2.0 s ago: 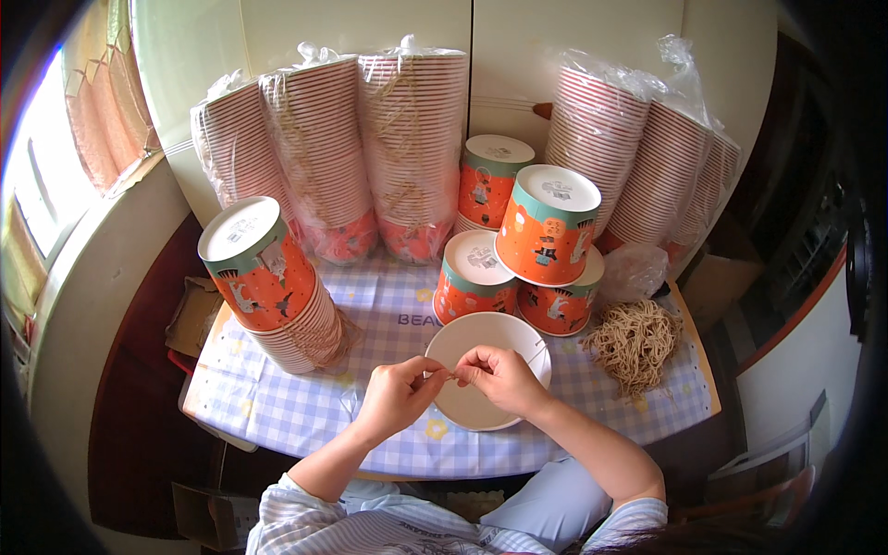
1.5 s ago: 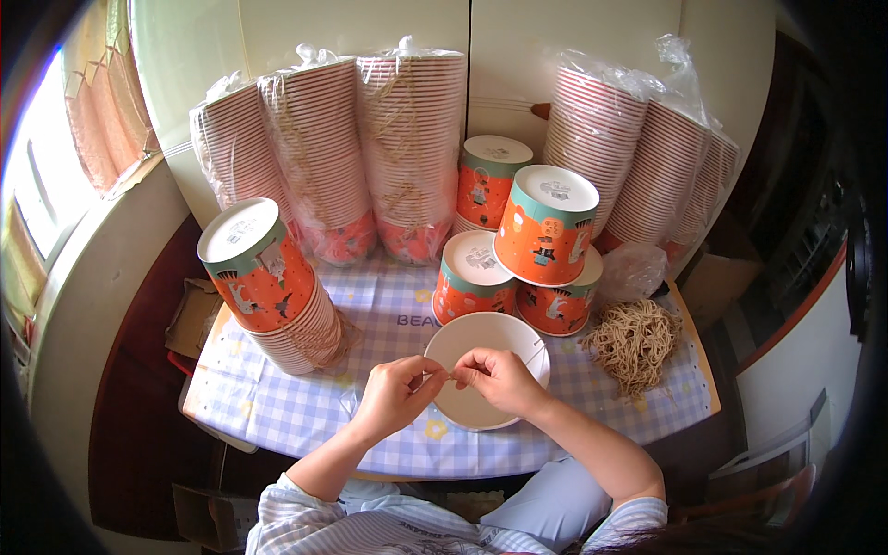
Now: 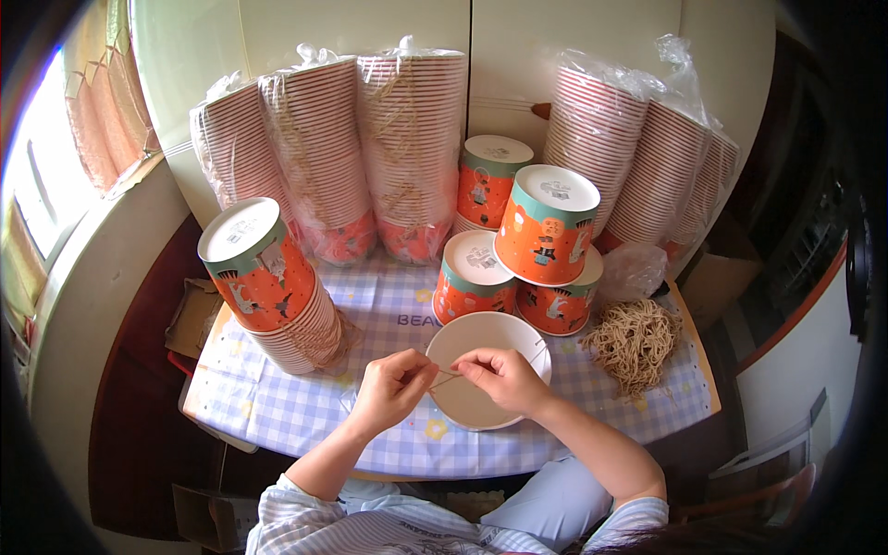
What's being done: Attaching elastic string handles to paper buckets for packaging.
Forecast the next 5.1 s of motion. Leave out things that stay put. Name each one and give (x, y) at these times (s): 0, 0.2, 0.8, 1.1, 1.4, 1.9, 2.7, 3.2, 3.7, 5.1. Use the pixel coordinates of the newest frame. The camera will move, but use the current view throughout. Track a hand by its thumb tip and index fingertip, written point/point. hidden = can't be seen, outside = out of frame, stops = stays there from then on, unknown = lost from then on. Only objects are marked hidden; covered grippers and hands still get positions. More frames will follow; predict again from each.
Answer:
orange paper bucket with teal band: (488, 366) (488, 366) (488, 366) (488, 366) (488, 366) (488, 366) (476, 369) (462, 349) (460, 349) (466, 353)
tan elastic string: (447, 376) (446, 378) (442, 382) (446, 382) (453, 381) (452, 375) (415, 415) (435, 406) (427, 406) (423, 414)
left hand: (432, 371)/(430, 371) (431, 371)/(430, 372) (425, 373)/(421, 380) (429, 383)/(422, 373) (447, 389)/(445, 379) (421, 387)/(417, 381) (406, 402)/(399, 397) (433, 412)/(429, 408) (427, 420)/(429, 412) (415, 383)/(415, 387)
right hand: (459, 370)/(452, 369) (459, 374)/(451, 372) (460, 380)/(461, 382) (462, 377)/(462, 377) (458, 384)/(458, 376) (481, 368)/(482, 369) (438, 457)/(432, 444) (446, 426)/(457, 422) (443, 435)/(448, 433) (449, 455)/(450, 453)

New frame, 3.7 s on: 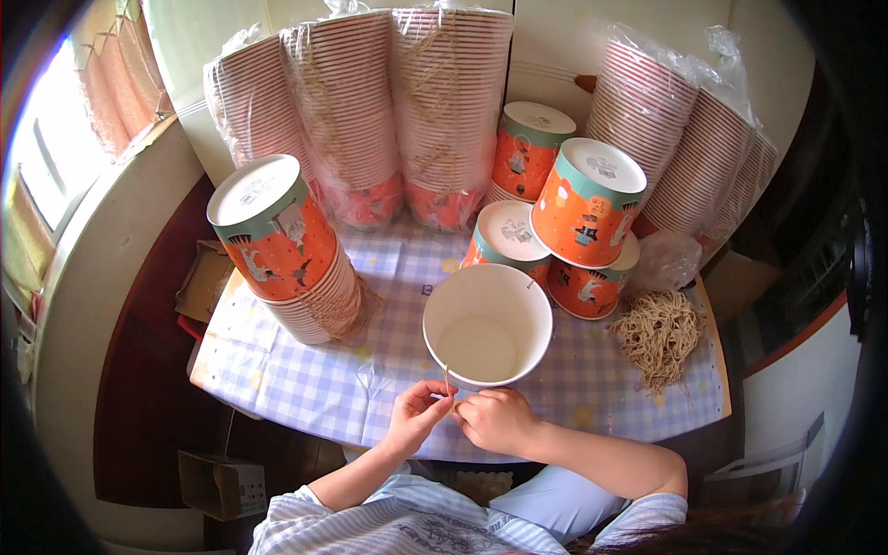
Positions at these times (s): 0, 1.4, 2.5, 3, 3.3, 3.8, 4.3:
orange paper bucket with teal band: (487, 326) (493, 331) (482, 372) (311, 292) (226, 157) (256, 188) (273, 210)
tan elastic string: (448, 386) (443, 394) (469, 405) hidden hidden hidden hidden
left hand: (447, 400)/(450, 392) (438, 361)/(438, 365) (397, 371)/(410, 355) (222, 259)/(238, 222) (171, 268)/(166, 153) (263, 241)/(211, 189) (281, 259)/(229, 216)
right hand: (463, 417)/(468, 416) (466, 438)/(468, 435) (512, 443)/(488, 435) (434, 376)/(389, 164) (287, 80)/(350, 66) (282, 99)/(297, 134) (286, 230)/(300, 150)

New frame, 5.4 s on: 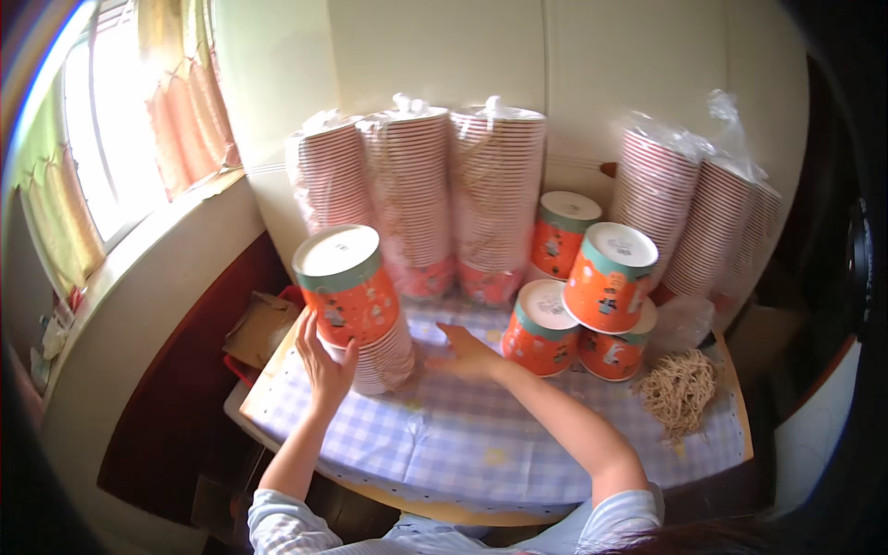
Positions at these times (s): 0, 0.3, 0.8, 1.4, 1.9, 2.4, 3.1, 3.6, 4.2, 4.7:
orange paper bucket with teal band: (609, 277) (609, 277) (616, 279) (529, 340) (513, 369) (522, 402) (534, 415) (523, 426) (521, 428) (521, 418)
left hand: (361, 336)/(325, 306) (462, 378)/(457, 354) (484, 382)/(482, 362) (464, 392)/(487, 367) (467, 389)/(475, 373) (476, 393)/(490, 378) (479, 397)/(494, 378) (478, 390)/(489, 382) (478, 390)/(482, 388) (474, 380)/(476, 378)
right hand: (428, 354)/(440, 311) (563, 289)/(568, 260) (628, 272)/(632, 265) (585, 291)/(581, 294) (569, 344)/(562, 301) (550, 360)/(533, 336) (519, 366)/(524, 356) (501, 377)/(509, 368) (498, 379)/(504, 372) (506, 369)/(512, 361)

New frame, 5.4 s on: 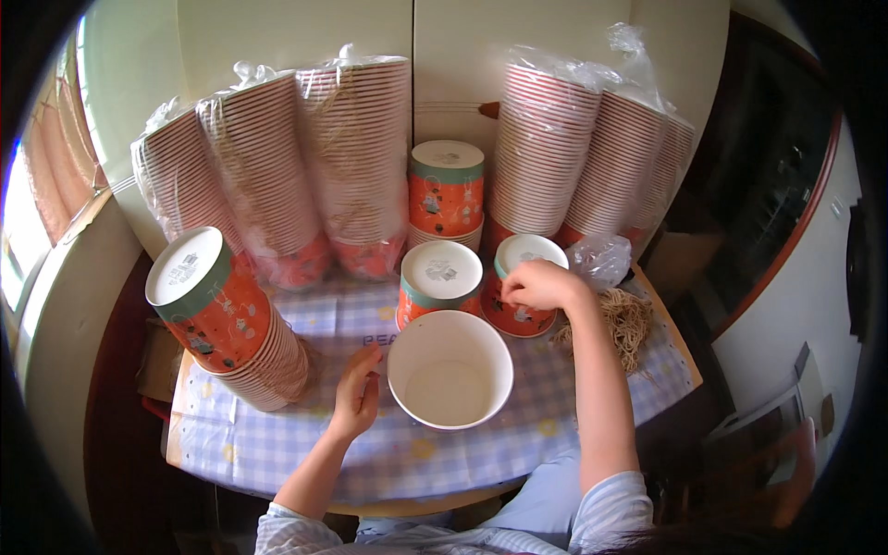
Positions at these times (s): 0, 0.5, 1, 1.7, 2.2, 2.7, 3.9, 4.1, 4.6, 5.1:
orange paper bucket with teal band: (450, 369) (450, 369) (450, 369) (450, 369) (457, 382) (445, 376) (445, 377) (445, 378) (447, 383) (412, 381)
tan elastic string: hidden hidden hidden (588, 285) (496, 323) (460, 333) (455, 335) (456, 336) (453, 348) (428, 366)
left hand: (375, 380)/(383, 357) (409, 413)/(412, 389) (414, 414)/(418, 392) (463, 436)/(462, 404) (451, 385)/(443, 374) (431, 371)/(425, 357) (434, 374)/(428, 360) (435, 376)/(428, 361) (429, 361)/(438, 363) (425, 381)/(436, 376)
right hand: (514, 300)/(513, 304) (564, 332)/(568, 319) (564, 332)/(566, 325) (562, 242)/(559, 241) (508, 325)/(512, 314) (478, 335)/(481, 331) (473, 337)/(477, 334) (469, 337)/(473, 330) (463, 347)/(460, 339) (440, 369)/(438, 358)

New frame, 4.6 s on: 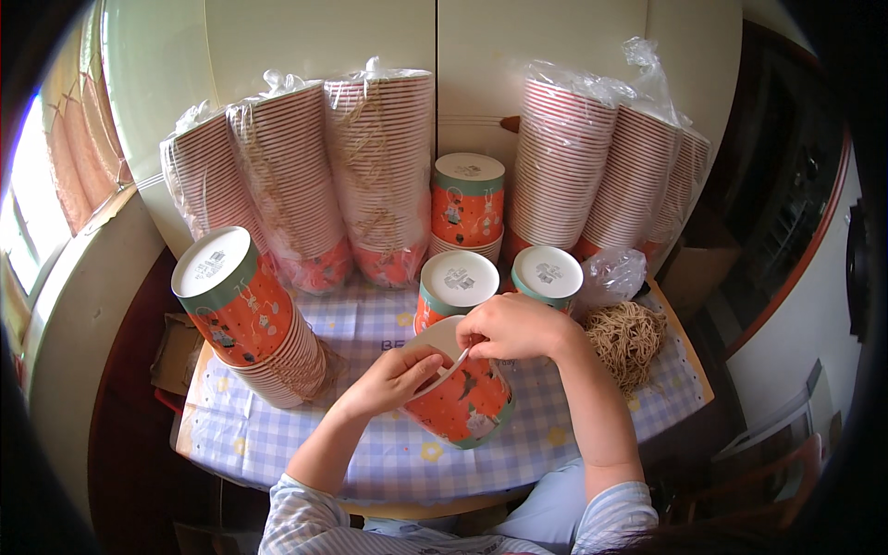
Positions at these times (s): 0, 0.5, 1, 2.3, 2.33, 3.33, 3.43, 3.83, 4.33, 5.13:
orange paper bucket with teal band: (458, 386) (424, 383) (392, 368) (403, 366) stops
tan elastic string: (465, 352) (440, 369) (444, 370) (459, 366) (459, 366) (443, 355) (444, 359) (436, 362) (442, 375) (444, 371)
left hand: (441, 364)/(450, 367) (437, 384)/(447, 380) (436, 379)/(438, 378) (451, 366)/(456, 364) (452, 366)/(456, 363) (441, 360)/(443, 359) (440, 359)/(440, 359) (436, 369)/(432, 364) (440, 372)/(433, 364) (433, 363)/(430, 350)
right hand: (474, 352)/(471, 345) (452, 372)/(450, 361) (457, 368)/(452, 362) (476, 354)/(469, 350) (473, 356)/(467, 352) (465, 361)/(465, 357) (466, 367)/(466, 366) (455, 386)/(451, 385) (445, 375)/(448, 355) (447, 370)/(449, 356)

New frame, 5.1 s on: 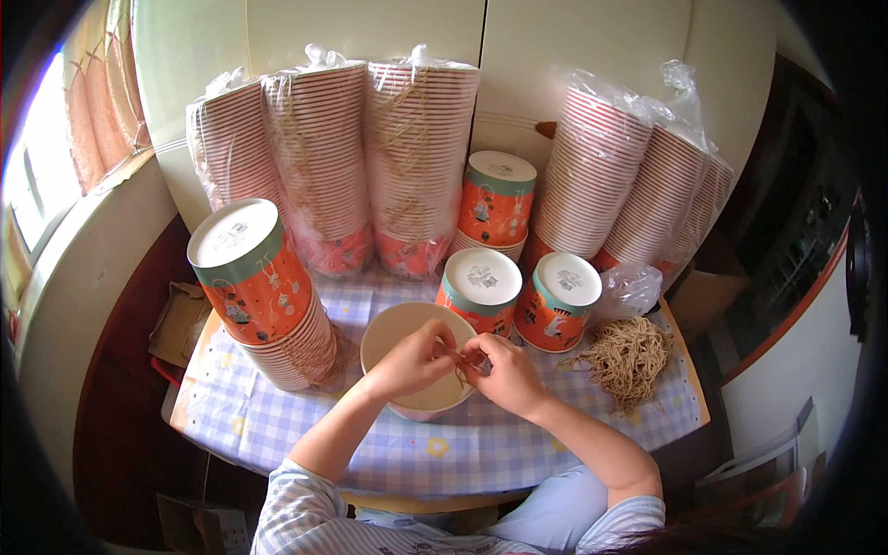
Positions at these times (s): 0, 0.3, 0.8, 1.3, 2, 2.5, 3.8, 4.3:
left hand: (451, 359)/(449, 345) (451, 360)/(449, 345) (462, 374)/(460, 365) (465, 376)/(460, 371) (462, 374)/(459, 368) (459, 374)/(455, 368) (455, 363)/(453, 365) (458, 370)/(454, 371)
right hand: (464, 366)/(468, 353) (463, 365)/(469, 351) (465, 358)/(471, 345) (468, 363)/(472, 344) (470, 363)/(472, 353) (474, 359)/(477, 353) (478, 353)/(489, 354) (471, 363)/(482, 346)

